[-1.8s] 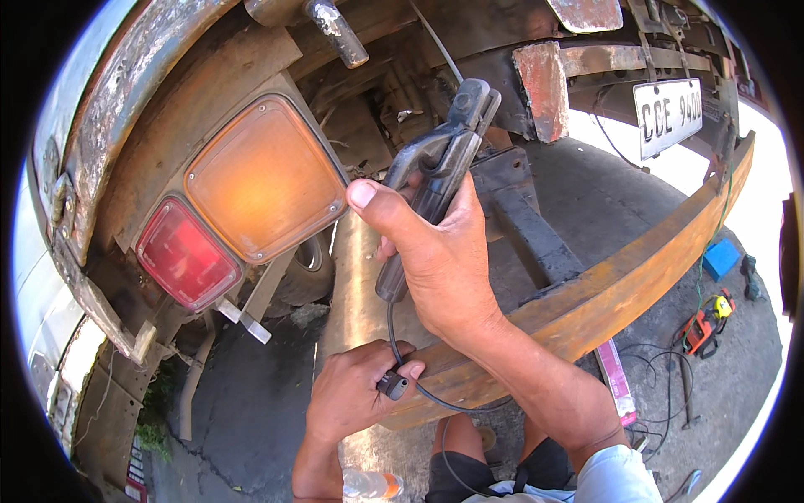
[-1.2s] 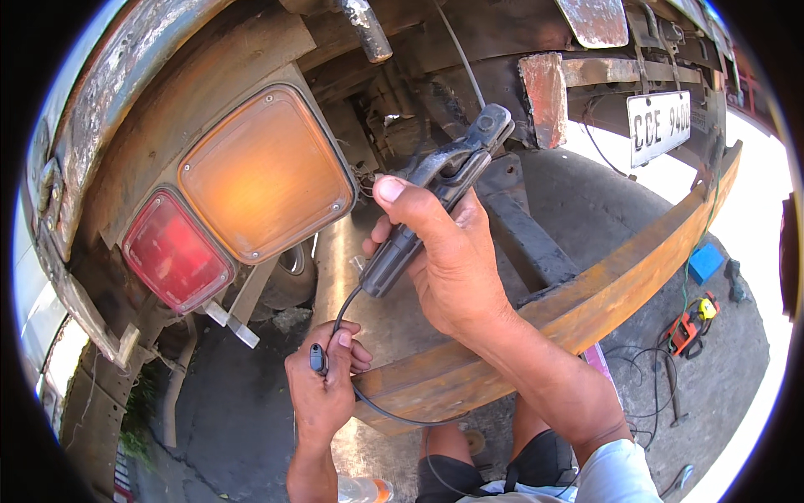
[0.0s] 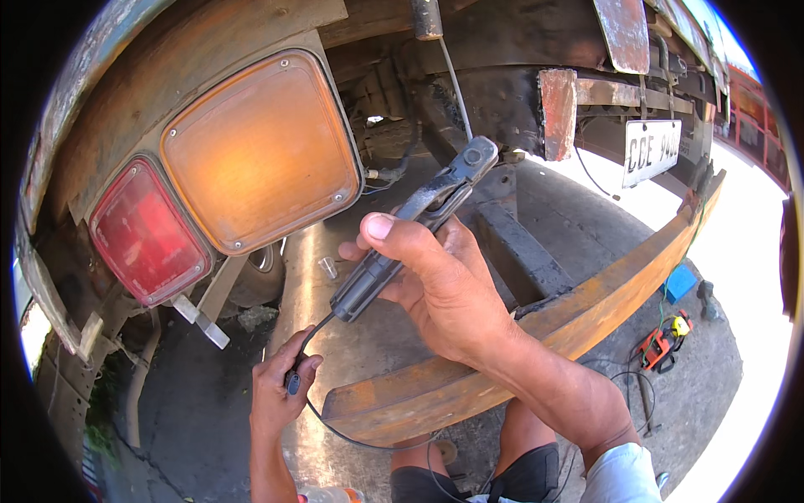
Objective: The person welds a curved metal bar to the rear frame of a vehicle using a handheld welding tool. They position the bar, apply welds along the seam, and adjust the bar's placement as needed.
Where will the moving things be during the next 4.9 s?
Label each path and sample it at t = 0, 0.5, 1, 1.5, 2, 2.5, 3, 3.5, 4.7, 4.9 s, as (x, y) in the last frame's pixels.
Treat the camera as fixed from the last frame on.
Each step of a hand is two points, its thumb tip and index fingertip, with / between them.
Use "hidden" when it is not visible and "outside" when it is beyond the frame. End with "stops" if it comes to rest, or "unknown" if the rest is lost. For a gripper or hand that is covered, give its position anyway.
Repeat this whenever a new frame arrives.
black welding electrode holder with rod: (421, 219) (401, 243) (398, 247) (419, 220) (430, 201) (419, 155) (434, 141) (434, 141) (428, 128) (428, 130)
small black flashlight: (293, 381) (275, 379) (279, 386) (315, 343) (302, 348) (360, 402) (399, 412) (403, 427) stops
left hand: (317, 361)/(308, 329) (305, 365)/(312, 344) (288, 351)/(280, 338) (321, 318)/(314, 311) (330, 349)/(339, 339) (395, 390)/(376, 363) (410, 383)/(394, 373) (413, 384)/(391, 385) (413, 396)/(393, 378) (414, 391)/(394, 373)
right hand: (370, 219)/(371, 228) (384, 204)/(380, 211) (367, 223)/(367, 232) (379, 209)/(379, 217) (379, 189)/(393, 197) (369, 135)/(391, 143) (381, 135)/(405, 141) (398, 129)/(410, 138) (370, 147)/(409, 132) (373, 157)/(419, 134)

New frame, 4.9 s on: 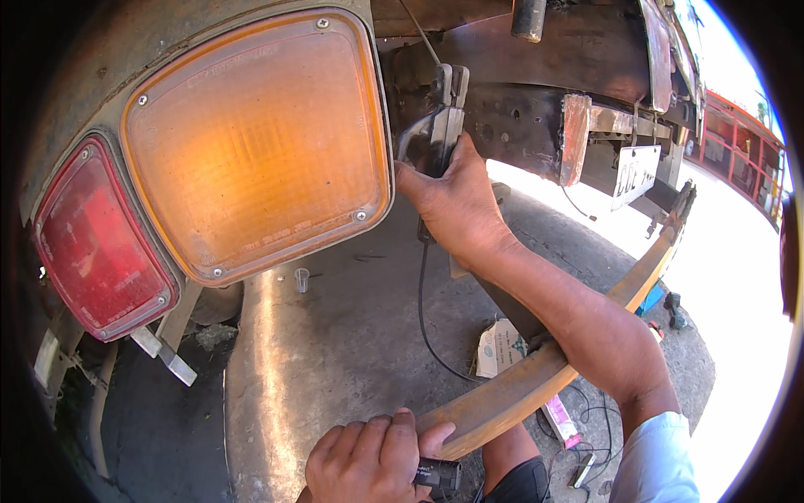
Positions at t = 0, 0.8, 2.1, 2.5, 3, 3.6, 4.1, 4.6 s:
black welding electrode holder with rod: (440, 143) (454, 138) (432, 131) (497, 153) (466, 144) (489, 140) (462, 125) (444, 120)
small black flashlight: (433, 474) (435, 474) (428, 471) (431, 466) (432, 464) (433, 469) (401, 464) (384, 456)
left hand: (433, 434)/(410, 417) (442, 430)/(406, 423) (438, 427)/(406, 424) (441, 424)/(406, 435) (443, 419)/(407, 435) (437, 427)/(406, 428) (430, 420)/(408, 418) (433, 442)/(395, 408)
right hand: (378, 168)/(424, 146) (391, 144)/(428, 142) (385, 171)/(441, 148) (525, 89)/(490, 115) (405, 171)/(470, 152) (424, 153)/(489, 149) (419, 162)/(473, 141) (408, 163)/(463, 137)

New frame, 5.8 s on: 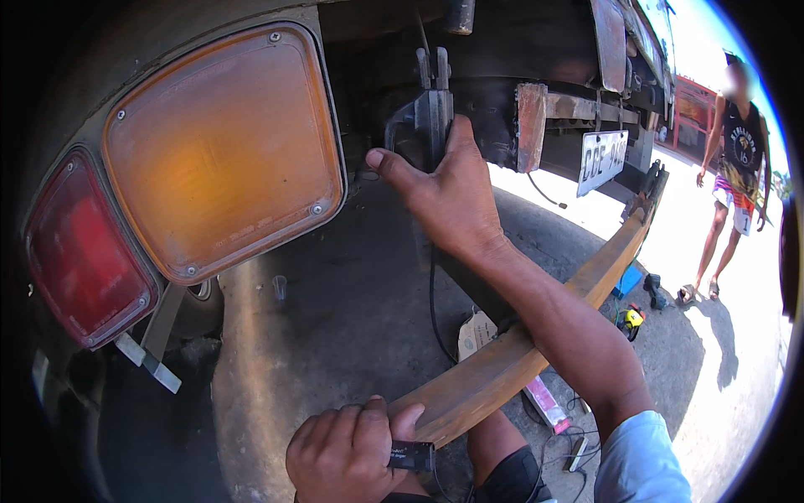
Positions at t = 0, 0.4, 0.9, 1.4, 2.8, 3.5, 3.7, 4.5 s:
black welding electrode holder with rod: (433, 133) (421, 133) (405, 119) (424, 120) (419, 125) (394, 125) (393, 125) (385, 127)
left hand: (412, 413)/(379, 424) (412, 409)/(380, 417) (412, 407)/(380, 412) (409, 411)/(377, 410) (411, 411)/(379, 408) (410, 411)/(378, 412) stops
right hand: (375, 156)/(429, 144) (368, 157)/(424, 143) (353, 137)/(400, 128) (363, 140)/(412, 133) (359, 147)/(406, 138) (340, 153)/(394, 133) (342, 155)/(400, 132) (360, 164)/(407, 136)

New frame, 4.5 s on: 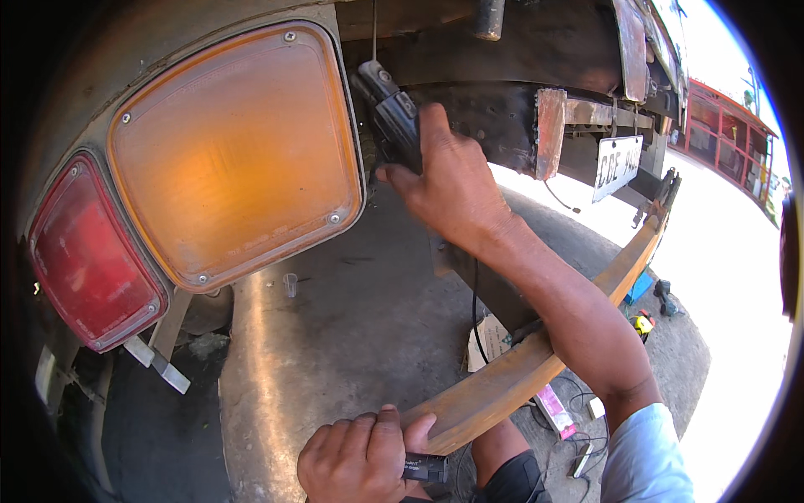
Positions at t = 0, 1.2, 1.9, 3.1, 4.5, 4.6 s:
black welding electrode holder with rod: (402, 131) (420, 112) (416, 130) (399, 119) (417, 120) (425, 125)
right hand: (376, 169)/(425, 140) (368, 128)/(410, 120) (368, 156)/(419, 137) (359, 147)/(406, 130) (366, 141)/(419, 131) (372, 147)/(426, 138)

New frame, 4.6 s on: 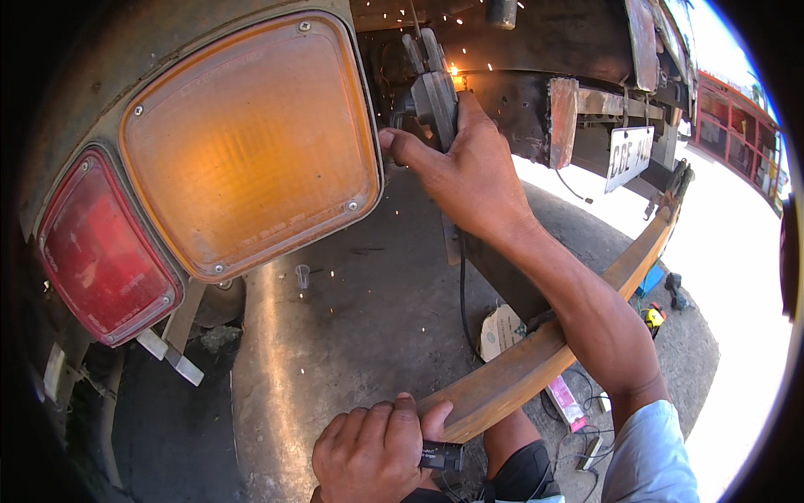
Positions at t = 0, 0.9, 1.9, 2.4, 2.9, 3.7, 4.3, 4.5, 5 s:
black welding electrode holder with rod: (438, 113) (441, 111) (447, 105) (447, 104) (445, 102) (437, 94) stops
right hand: (386, 135)/(440, 127) (386, 139)/(437, 126) (384, 146)/(438, 124) (385, 145)/(436, 123) (383, 142)/(434, 122) (377, 133)/(424, 114) (376, 129)/(417, 110) (373, 134)/(413, 114) (377, 129)/(421, 109)

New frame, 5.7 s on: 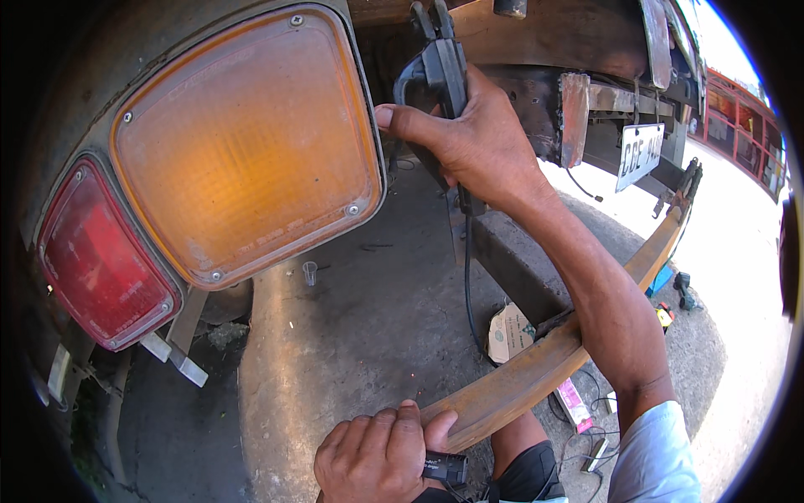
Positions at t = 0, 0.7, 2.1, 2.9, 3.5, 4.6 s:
right hand: (380, 126)/(425, 106) (389, 118)/(440, 104) (372, 123)/(423, 100) (373, 118)/(422, 101) (374, 113)/(422, 103) (375, 105)/(428, 99)

